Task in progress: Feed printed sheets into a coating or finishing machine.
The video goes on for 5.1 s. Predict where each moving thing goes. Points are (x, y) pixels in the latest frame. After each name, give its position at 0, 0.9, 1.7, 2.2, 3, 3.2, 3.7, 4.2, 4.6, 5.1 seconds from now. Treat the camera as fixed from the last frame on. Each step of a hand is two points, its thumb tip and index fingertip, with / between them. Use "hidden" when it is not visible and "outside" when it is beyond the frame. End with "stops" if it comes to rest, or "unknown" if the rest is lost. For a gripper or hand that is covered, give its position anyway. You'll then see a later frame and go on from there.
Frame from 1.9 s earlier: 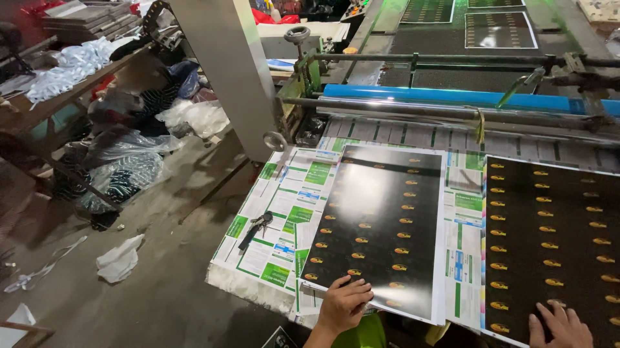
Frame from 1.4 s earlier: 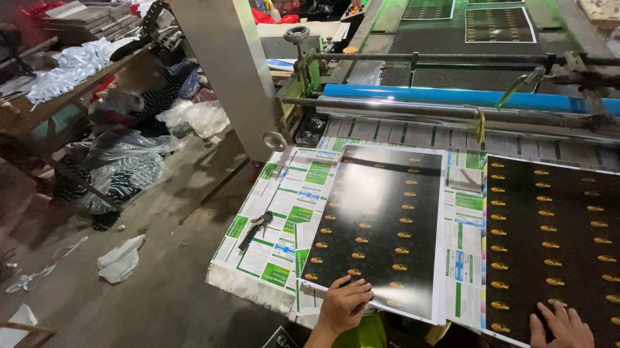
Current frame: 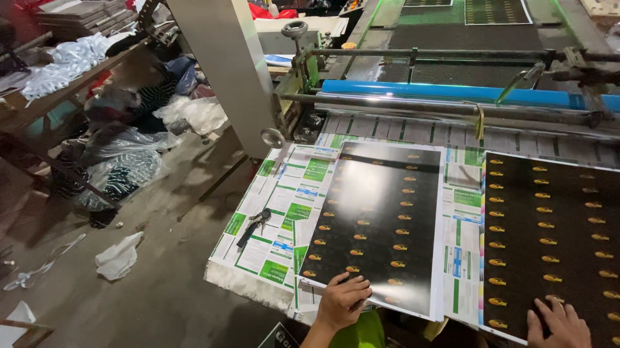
black printed sheet with gold logos: (554, 246) (554, 246) (554, 246) (556, 248) (586, 237) (590, 225) (575, 177) (578, 148) (592, 41) (592, 41)
black printed sheet with gold logos: (378, 220) (378, 220) (378, 220) (378, 220) (378, 220) (378, 220) (378, 220) (383, 205) (395, 190) (399, 159)
left hand: (364, 300)/(371, 292) (364, 302)/(372, 292) (363, 301)/(371, 292) (363, 298)/(370, 289) (356, 294)/(365, 284) (356, 295)/(367, 283) (356, 295)/(365, 285) (356, 286)/(362, 278) (373, 269)/(377, 261) (373, 224)/(379, 217)
right hand: (532, 317)/(538, 303) (532, 315)/(539, 301) (530, 315)/(537, 301) (528, 321)/(535, 303) (600, 340)/(584, 320) (558, 337)/(544, 314) (542, 283)/(534, 259) (541, 259)/(536, 234) (535, 296)/(539, 275) (533, 337)/(535, 317)

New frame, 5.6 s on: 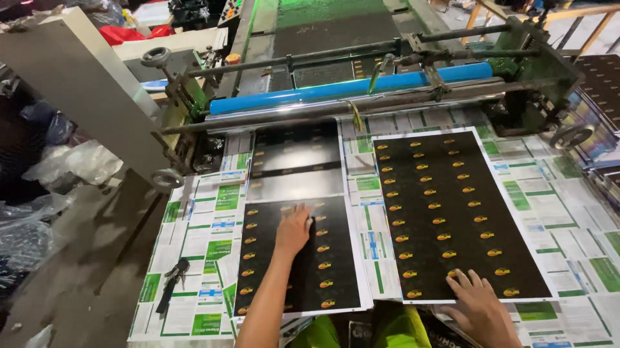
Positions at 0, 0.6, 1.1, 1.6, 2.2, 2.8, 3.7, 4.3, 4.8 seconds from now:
black printed sheet with gold logos: (296, 159) (305, 81) stops
black printed sheet with gold logos: (448, 210) (446, 211) (444, 218) (435, 176) (428, 161) (388, 67) stops
black printed sheet with gold logos: (298, 256) (298, 256) (298, 256) (298, 256) (298, 256) (298, 260) (311, 234) (296, 176) (301, 72)
left hand: (309, 221)/(308, 209) (324, 318)/(315, 291) (319, 314)/(315, 291) (319, 313)/(314, 291) (318, 315)/(314, 293) (307, 306)/(311, 291) (299, 279)/(305, 262) (305, 223)/(309, 204) (317, 285)/(313, 261)
right hand: (440, 311)/(449, 280) (465, 302)/(455, 285) (462, 304)/(445, 282) (447, 257)/(433, 234) (436, 226)/(424, 207) (441, 271)/(436, 250) (443, 298)/(443, 275) (437, 317)/(442, 283) (468, 301)/(450, 282)

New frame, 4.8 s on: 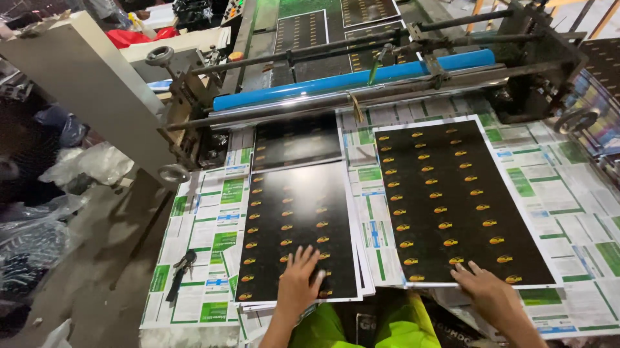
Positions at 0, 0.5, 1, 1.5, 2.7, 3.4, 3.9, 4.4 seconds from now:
black printed sheet with gold logos: (452, 198) (454, 201) (442, 186) (436, 164) (366, 25) stops
black printed sheet with gold logos: (298, 230) (298, 230) (298, 230) (298, 230) (274, 237) (299, 178) (303, 155) (303, 51)
left hand: (322, 274)/(318, 252) (325, 304)/(316, 272) (327, 304)/(315, 276) (327, 302)/(316, 276) (301, 271)/(309, 247) (320, 237)/(323, 218) (324, 221)/(327, 204) (331, 296)/(322, 267)
right hand: (474, 292)/(455, 273) (466, 294)/(452, 273) (454, 278)/(439, 252) (445, 248)/(432, 223) (447, 252)/(448, 233) (445, 296)/(444, 275) (438, 302)/(446, 274) (457, 284)/(446, 270)

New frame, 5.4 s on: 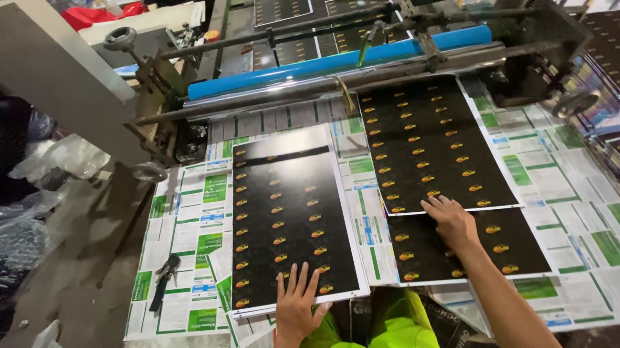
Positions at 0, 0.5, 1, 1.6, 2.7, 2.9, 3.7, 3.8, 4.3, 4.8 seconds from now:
black printed sheet with gold logos: (428, 143) (408, 112) (367, 22) stops
black printed sheet with gold logos: (289, 215) (289, 215) (289, 215) (284, 216) (286, 136) (279, 49) stops
black printed sheet with gold logos: (465, 245) (465, 245) (465, 245) (465, 245) (465, 245) (465, 245) (445, 179) (441, 174) (428, 146) (419, 122)
left hand: (330, 301)/(316, 271) (329, 301)/(317, 274) (328, 303)/(317, 277) (312, 289)/(313, 265) (308, 201)/(313, 176) (305, 203)/(312, 179) (328, 302)/(314, 272) stops
right hand: (439, 220)/(424, 201) (417, 170)/(404, 157) (423, 186)/(413, 165) (470, 273)/(471, 247) (449, 292)/(450, 257) (454, 288)/(449, 259) (457, 270)/(445, 247) (455, 267)/(443, 240) (441, 225)/(430, 203) (428, 183)/(415, 164)

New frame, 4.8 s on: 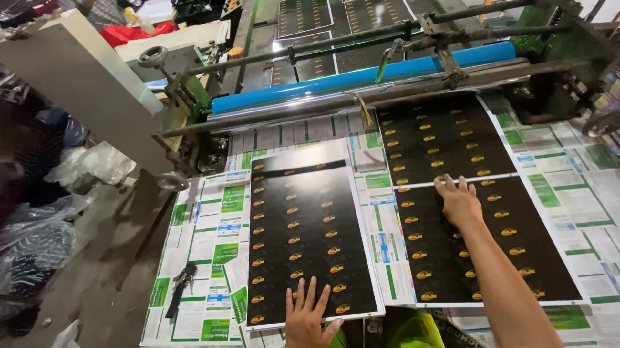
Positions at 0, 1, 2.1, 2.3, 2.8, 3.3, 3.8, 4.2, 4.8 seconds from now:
black printed sheet with gold logos: (441, 138) (403, 59) (403, 59) (403, 59) (403, 59) (403, 59) (403, 59) (403, 59) hidden
black printed sheet with gold logos: (308, 227) (299, 247) (310, 160) (314, 65) stops
black printed sheet with gold logos: (480, 237) (480, 237) (480, 237) (480, 237) (487, 249) (469, 191) (452, 153) (446, 136) (446, 136)
black printed sheet with gold logos: hidden (313, 268) (313, 268) (313, 268) (313, 268) (313, 268) (313, 268) (313, 268) (310, 218)
left hand: (343, 318)/(328, 288) (318, 310)/(323, 285) (327, 224)/(331, 201) (336, 245)/(333, 224) (344, 318)/(331, 283) (345, 313)/(331, 280) (346, 312)/(332, 281) (344, 317)/(334, 286) (330, 287)/(333, 264)
right hand: (449, 199)/(436, 180) (475, 276)/(477, 253) (467, 324)/(474, 291) (474, 320)/(475, 291) (499, 285)/(492, 272) (472, 268)/(460, 250) (448, 217)/(434, 201) (451, 233)/(438, 212) (457, 282)/(456, 258)

